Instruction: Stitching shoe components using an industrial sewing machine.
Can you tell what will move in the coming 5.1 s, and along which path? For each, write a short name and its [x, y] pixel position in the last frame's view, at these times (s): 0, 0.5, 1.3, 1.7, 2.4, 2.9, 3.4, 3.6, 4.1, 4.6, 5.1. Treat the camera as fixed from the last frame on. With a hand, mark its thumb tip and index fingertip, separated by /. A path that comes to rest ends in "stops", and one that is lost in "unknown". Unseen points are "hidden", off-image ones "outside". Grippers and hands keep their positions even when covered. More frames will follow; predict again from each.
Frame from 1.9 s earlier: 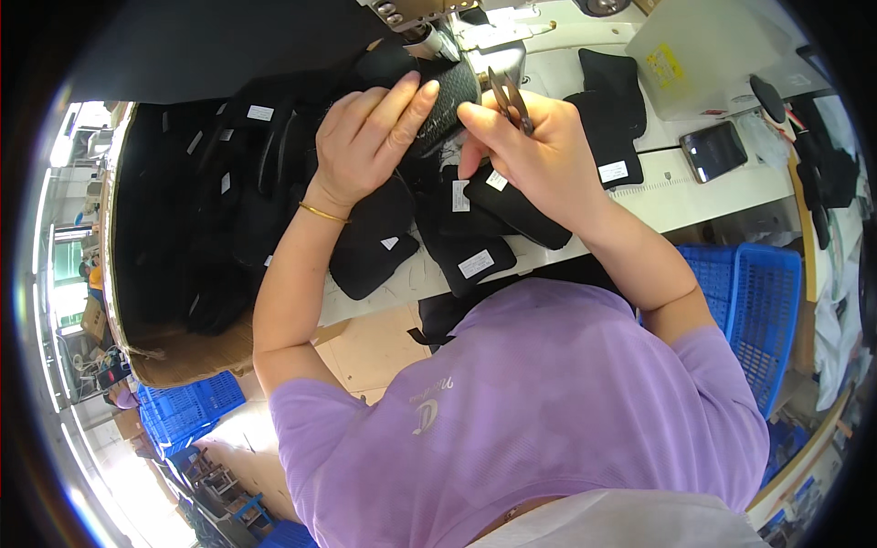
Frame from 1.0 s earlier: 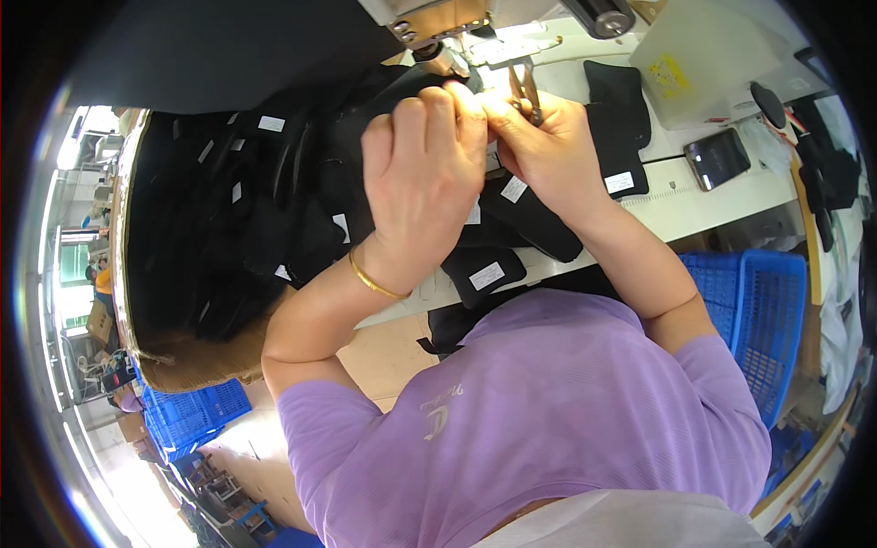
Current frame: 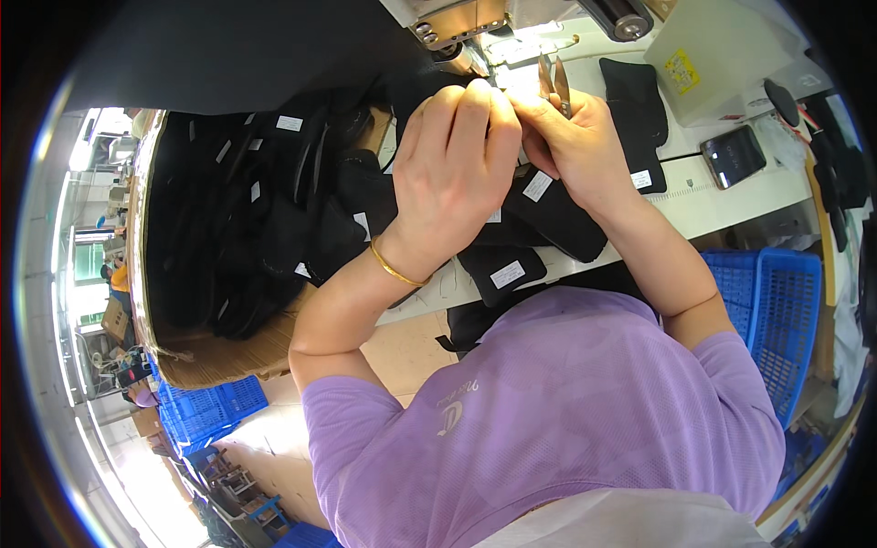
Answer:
metal thread snips: [555, 86] [558, 176] [549, 212] [540, 172] [573, 184] [595, 193] [552, 111] [559, 140] [546, 117] [538, 96] [536, 91]
black shoe tongue: [445, 93] [427, 109] [491, 180] [498, 209] [583, 139] [633, 99] stops
black shoe tongue: [558, 215] [558, 215] [558, 215] [558, 215] [566, 200] [514, 174] [457, 134] [466, 128] [465, 120] [456, 105] [450, 99]
left hand: [493, 125]/[495, 104] [435, 119]/[435, 89] [462, 165]/[473, 148] [478, 172]/[489, 170] [538, 226]/[565, 192] [502, 166]/[492, 136] [404, 67]/[429, 58] [398, 65]/[410, 61] [438, 130]/[466, 104] [441, 121]/[466, 86] [464, 128]/[445, 113]
right hand: [517, 93]/[516, 139] [537, 140]/[521, 168] [530, 218]/[537, 192] [537, 168]/[524, 185] [601, 105]/[614, 114] [574, 195]/[573, 171] [514, 120]/[539, 165] [516, 130]/[527, 168] [512, 120]/[517, 166] [509, 100]/[501, 140] [508, 100]/[502, 140]

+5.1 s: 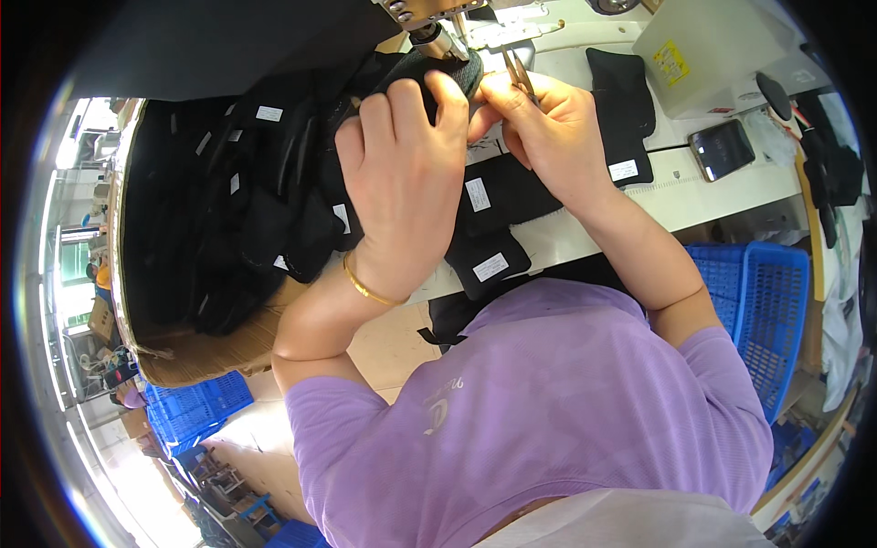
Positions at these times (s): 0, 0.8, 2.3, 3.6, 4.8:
metal thread snips: [519, 77] [526, 71] [506, 138] [535, 165] [545, 108]
black shoe tongue: [428, 82] [414, 74] [426, 184] [494, 206] [620, 86]
black shoe tongue: [508, 192] [508, 192] [508, 192] hidden [445, 131]
left hand: [444, 115]/[424, 99] [465, 103]/[469, 89] [409, 141]/[407, 134] [462, 171]/[480, 159] [433, 61]/[437, 60]
right hand: [490, 85]/[483, 127] [496, 80]/[495, 124] [503, 142]/[507, 135] [537, 163]/[522, 173] [505, 113]/[510, 133]

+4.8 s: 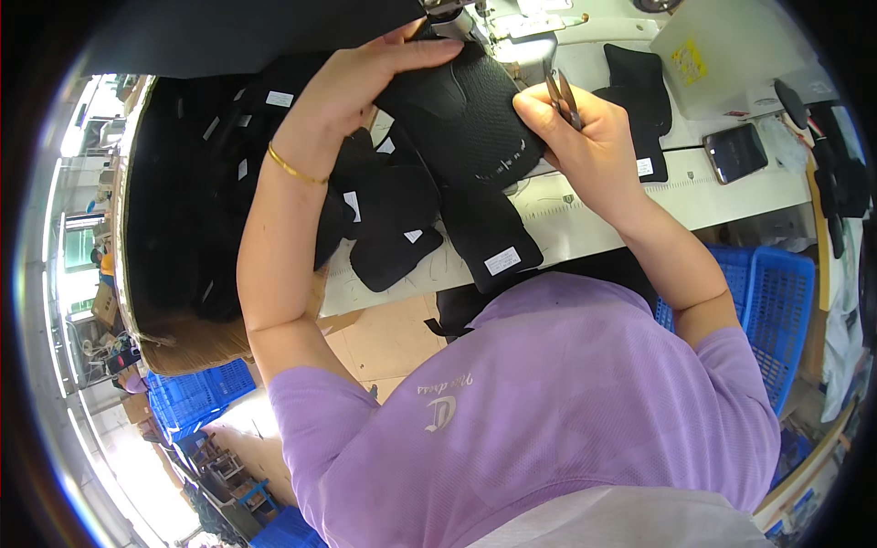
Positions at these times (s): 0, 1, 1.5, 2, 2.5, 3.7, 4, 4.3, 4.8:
metal thread snips: [563, 101] [541, 86] [537, 74] [540, 71] [553, 63] [522, 148] [559, 155] [565, 158] [545, 146]
black shoe tongue: [463, 121] [461, 91] [453, 82] [446, 70] [449, 66] [472, 192] [480, 193] [494, 166] [512, 192]
left hand: [450, 49]/[453, 49] [445, 106]/[465, 82] [442, 94]/[462, 63] [486, 111]/[463, 86] [487, 110]/[498, 83] [453, 146]/[459, 142] [471, 145]/[479, 134] [460, 130]/[471, 128] [496, 176]/[500, 159]
right hand: [523, 104]/[527, 125] [508, 89]/[516, 146] [504, 73]/[498, 113] [506, 71]/[503, 112] [517, 66]/[520, 115] [510, 156]/[519, 137] [528, 194]/[532, 153] [544, 174]/[538, 159] [548, 141]/[542, 164]

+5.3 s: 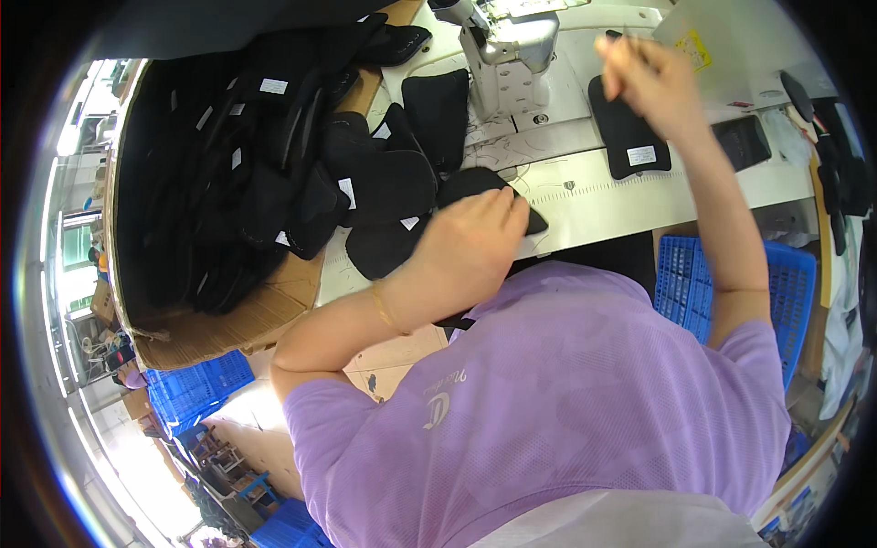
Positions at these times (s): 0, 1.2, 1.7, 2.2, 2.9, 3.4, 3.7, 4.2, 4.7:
metal thread snips: hidden [555, 92] [541, 59] [548, 53] [563, 47] [575, 68] [566, 134] [515, 145] [554, 157]
black shoe tongue: [486, 199] [465, 68] [456, 55] [435, 40] [445, 39] [439, 39] [440, 56] [478, 196] [485, 166]
left hand: [498, 234]/[515, 195] [446, 92]/[468, 62] [428, 69]/[461, 36] [488, 79]/[470, 49] [490, 84]/[500, 62] [493, 84]/[505, 52] [458, 64]/[468, 37] [463, 149]/[481, 136] [465, 137]/[473, 123]
right hand: [595, 50]/[609, 75] [513, 94]/[525, 144] [503, 59]/[502, 107] [510, 54]/[503, 99] [520, 50]/[523, 98] [532, 60]/[516, 100] [545, 94]/[512, 121] [510, 160]/[523, 134] [541, 148]/[528, 155]

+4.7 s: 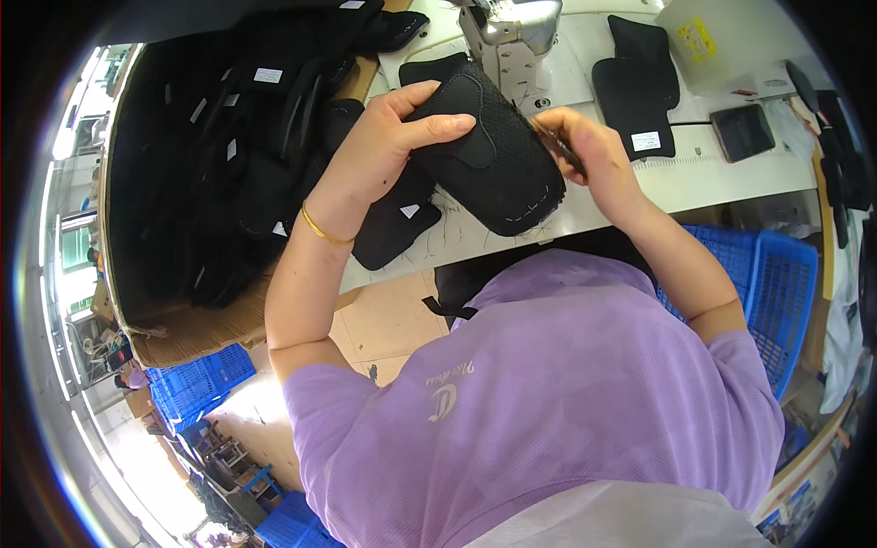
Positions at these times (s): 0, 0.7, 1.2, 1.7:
metal thread snips: [556, 142] [653, 52] [569, 114] [563, 63]
black shoe tongue: [486, 151] [623, 85] [648, 55] [648, 55]
black shoe tongue: [428, 71] [440, 103] [431, 78] [452, 71]
left hand: [465, 122]/[473, 107] [438, 100]/[432, 53] [419, 51]/[424, 19] [368, 52]/[428, 3]
right hand: [544, 133]/[529, 140] [633, 66]/[638, 73] [534, 111]/[540, 89] [523, 64]/[522, 98]

